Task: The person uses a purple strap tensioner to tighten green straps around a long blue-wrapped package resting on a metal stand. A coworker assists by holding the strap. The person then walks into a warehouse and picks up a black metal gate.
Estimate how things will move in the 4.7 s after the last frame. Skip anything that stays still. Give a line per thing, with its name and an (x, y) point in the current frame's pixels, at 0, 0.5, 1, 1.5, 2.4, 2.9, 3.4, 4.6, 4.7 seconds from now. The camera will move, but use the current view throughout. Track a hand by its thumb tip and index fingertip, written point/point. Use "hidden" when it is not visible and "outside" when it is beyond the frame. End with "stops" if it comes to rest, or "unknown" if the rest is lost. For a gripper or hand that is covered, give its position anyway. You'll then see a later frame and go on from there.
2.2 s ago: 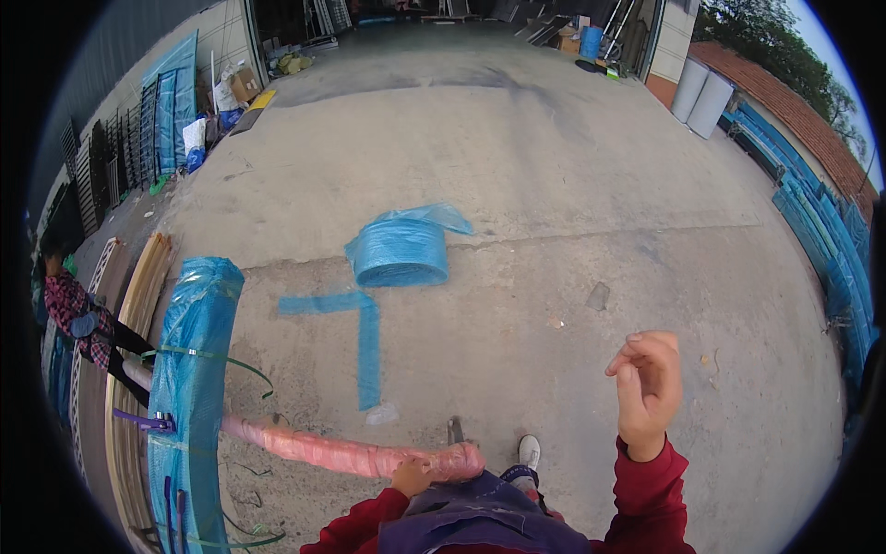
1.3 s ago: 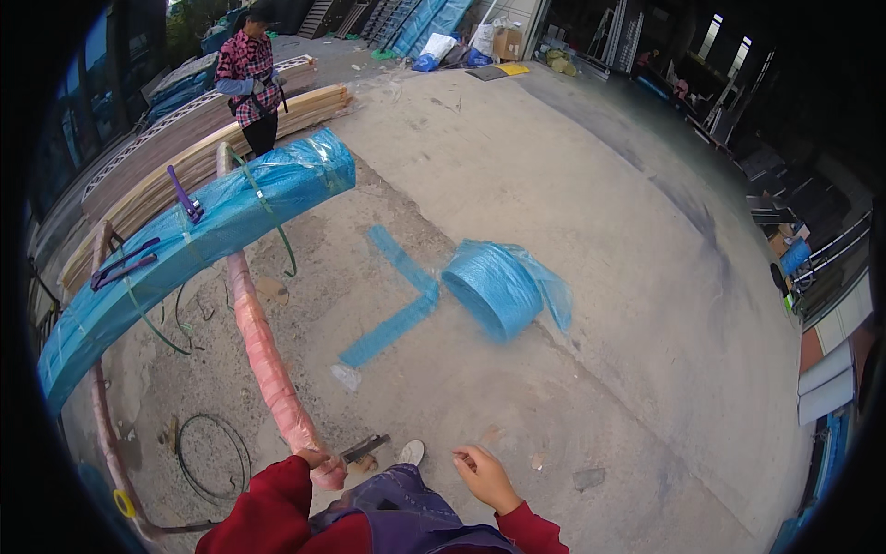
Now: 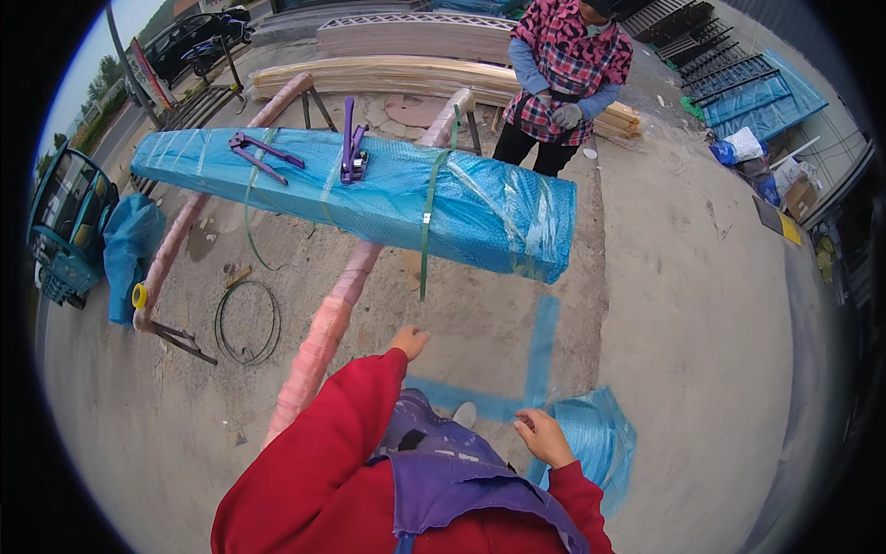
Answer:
green plastic strap: (428, 211) (434, 193) (442, 134) (464, 125) (642, 175) (632, 276) (620, 232) (574, 185) (577, 183)
left hand: (428, 337)/(417, 331) (435, 269)/(423, 270) (429, 213)/(431, 228) (417, 197)/(425, 213) (506, 218)/(512, 204) (523, 318)/(530, 297) (574, 298)/(572, 292) (488, 315)/(493, 321) (485, 318)/(490, 323)
right hand: (517, 426)/(519, 417) (478, 338)/(479, 331) (470, 204)/(477, 174) (495, 148)/(498, 142) (652, 227)/(661, 214) (608, 270)/(601, 274) (612, 251)/(607, 259) (535, 156)/(532, 158) (535, 157)/(532, 159)

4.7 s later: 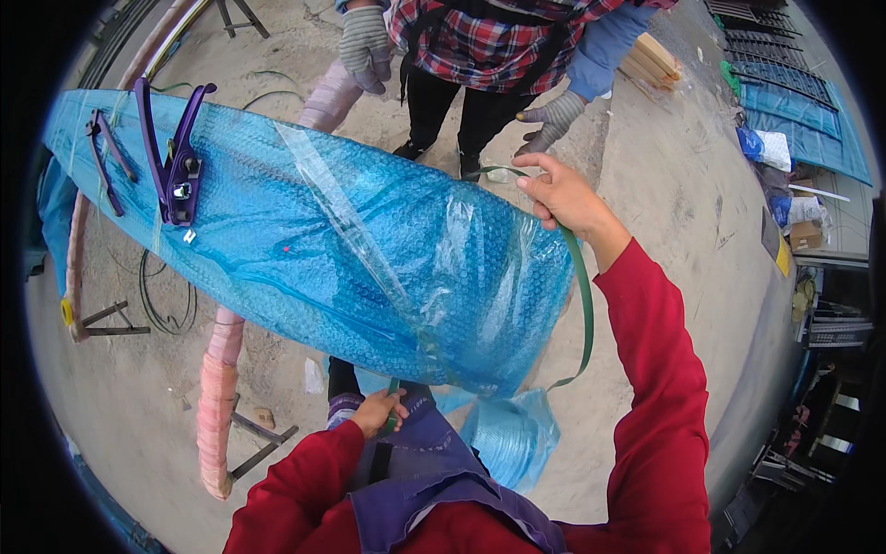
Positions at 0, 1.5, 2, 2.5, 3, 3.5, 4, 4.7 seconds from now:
green plastic strap: (587, 305) (527, 211) (545, 304) (570, 288) (656, 255) (413, 321) (425, 315) (433, 314)
purple strap tensioner: (176, 169) (176, 169) (176, 169) (176, 169) (176, 169) (466, 313) (471, 306) (471, 304)
left hand: (395, 393)/(403, 390) (382, 407)/(395, 402) (429, 341)/(420, 332) (413, 369)/(423, 367) (416, 364)/(419, 366) (406, 347)/(412, 353) (413, 338)/(414, 345) (418, 344)/(415, 345)
right hand: (523, 182)/(517, 174) (525, 235)/(513, 219) (430, 330)/(431, 327) (436, 316)/(430, 325) (444, 328)/(432, 333) (525, 309)/(495, 299) (531, 294)/(494, 290) (452, 327)/(449, 325)

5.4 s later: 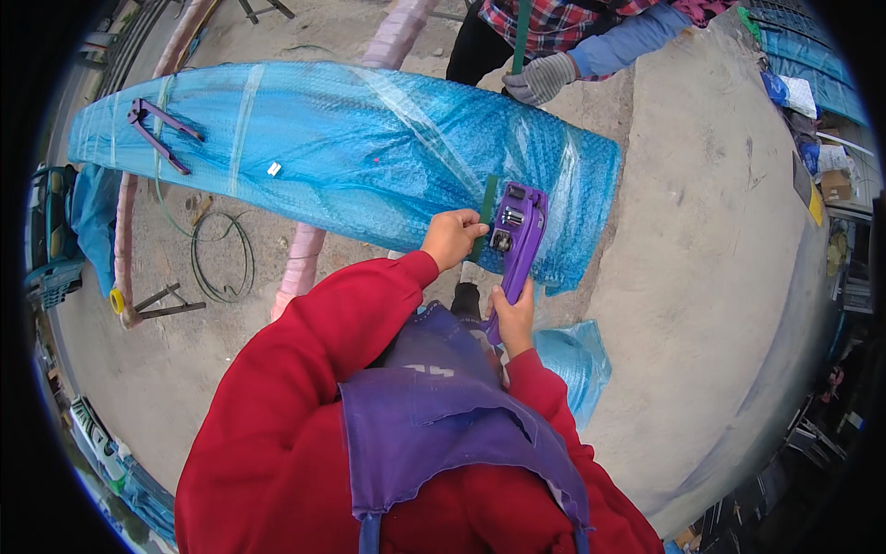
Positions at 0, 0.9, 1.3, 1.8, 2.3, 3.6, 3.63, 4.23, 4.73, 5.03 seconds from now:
green plastic strap: (486, 208) (513, 296) (503, 282) (501, 199) (498, 201) (503, 198) (504, 198) (500, 199) (498, 206) (494, 214)
left hand: (492, 232)/(485, 238) (491, 309)/(485, 313) (489, 298)/(485, 305) (498, 211)/(489, 221) (501, 206)/(493, 211) (504, 205)/(497, 204) (504, 205)/(498, 204) (496, 205)/(491, 204) stops
right hand: (504, 292)/(514, 286) (507, 292)/(524, 276) (502, 291)/(513, 282) (501, 290)/(511, 284) (488, 289)/(498, 284) (485, 290)/(499, 289) (483, 290)/(498, 289) (484, 288)/(499, 285) (488, 288)/(502, 286) (488, 297)/(503, 293)

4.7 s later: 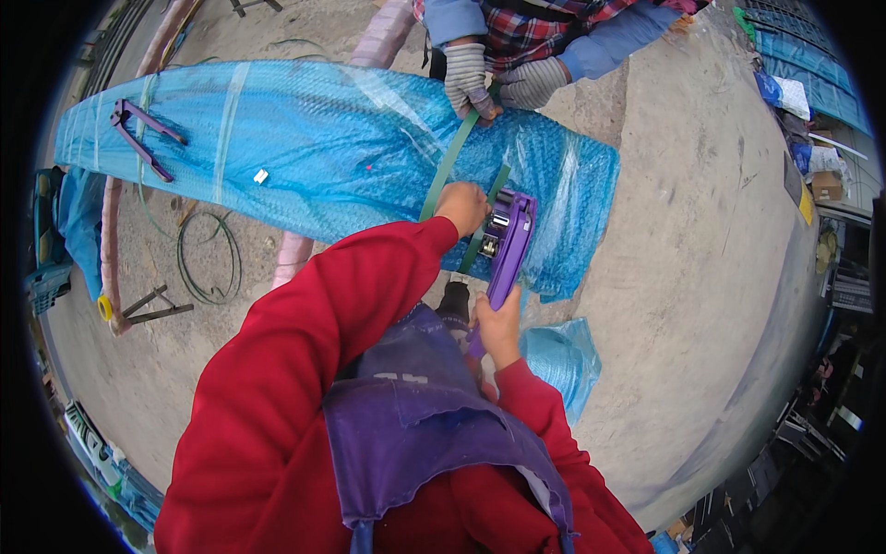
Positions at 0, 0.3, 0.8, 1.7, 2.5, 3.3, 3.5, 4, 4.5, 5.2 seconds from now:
green plastic strap: (487, 208) (484, 216) (489, 212) (481, 306) (442, 293) (425, 291) (431, 286) (454, 285) (522, 56) (562, 50)
purple strap tensioner: (508, 247) (505, 255) (500, 280) (501, 265) (506, 262) (508, 263) (512, 263) (514, 261) (511, 260) (523, 280)
left hand: (485, 208)/(478, 204) (487, 204)/(481, 203) (486, 219)/(485, 219) (464, 315)/(463, 318) (457, 324)/(453, 341) (446, 310)/(445, 323) (451, 297)/(452, 308) (459, 302)/(462, 312) (441, 267)/(434, 257) (440, 257)/(435, 244)
right hand: (479, 294)/(493, 291) (480, 303)/(495, 298) (469, 327)/(481, 322) (473, 312)/(488, 305) (480, 309)/(492, 304) (485, 315)/(499, 308) (489, 317)/(503, 310) (495, 314)/(507, 304) (496, 316)/(507, 304) (492, 329)/(510, 306)

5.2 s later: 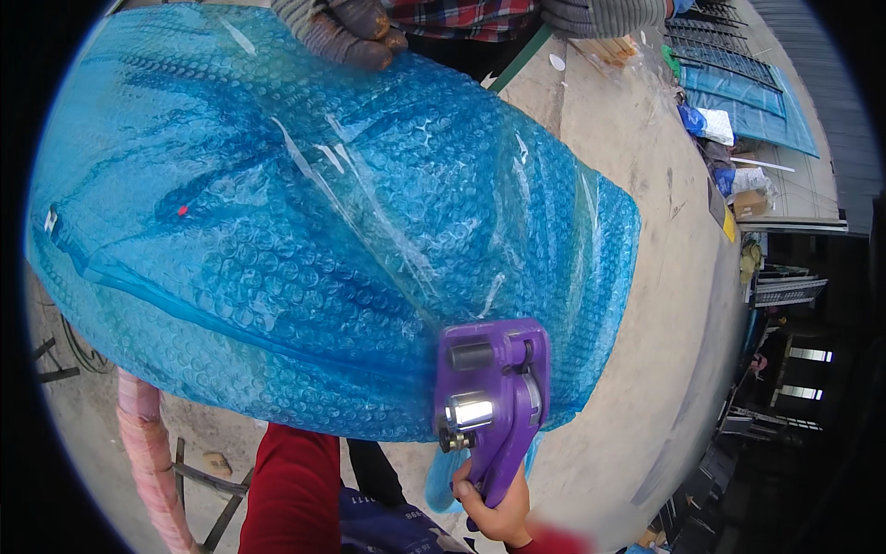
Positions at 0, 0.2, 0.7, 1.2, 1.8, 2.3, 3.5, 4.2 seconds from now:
green plastic strap: (518, 64) (497, 62) (369, 440) (431, 460) (414, 315) (409, 264) (402, 309) (395, 315)
purple strap tensioner: (496, 402) (491, 401) (461, 381) (449, 361) (485, 385) (456, 345) (470, 344) (467, 333)
left hand: (344, 335)/(337, 318) (344, 361)/(338, 345) (380, 487)/(363, 489) (435, 495)/(402, 475) (517, 65)/(507, 110) (465, 171)/(462, 185) (450, 201)/(426, 200) (459, 197)/(433, 195)
right hand: (459, 484)/(480, 444) (457, 482)/(478, 441) (457, 471)/(472, 446) (447, 449)/(464, 417) (457, 474)/(472, 445) (410, 449)/(424, 429) (429, 432)/(440, 419) (412, 425)/(435, 419)

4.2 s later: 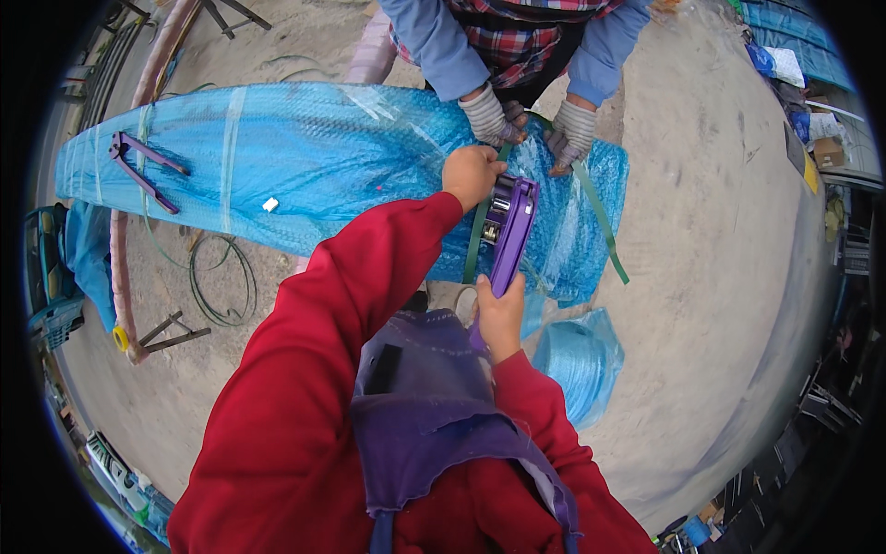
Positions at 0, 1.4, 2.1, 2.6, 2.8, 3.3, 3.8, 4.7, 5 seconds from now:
green plastic strap: (478, 229) (476, 229) (482, 220) (489, 239) (486, 238) (489, 236) (489, 244) (479, 237) (484, 235)
left hand: (505, 166)/(492, 166) (467, 231)/(461, 226) (485, 244)/(479, 257) (487, 251)/(485, 257) (485, 251)/(480, 255) (486, 248)/(478, 249) (479, 274)/(475, 255) (475, 249)/(471, 255) (481, 243)/(478, 251)
right hand: (482, 277)/(495, 279) (489, 277)/(500, 273) (499, 276)/(510, 271) (492, 276)/(504, 269) (489, 276)/(502, 271) (489, 272)/(503, 265) (505, 265)/(500, 263) (488, 264)/(493, 257) (489, 267)/(500, 257)

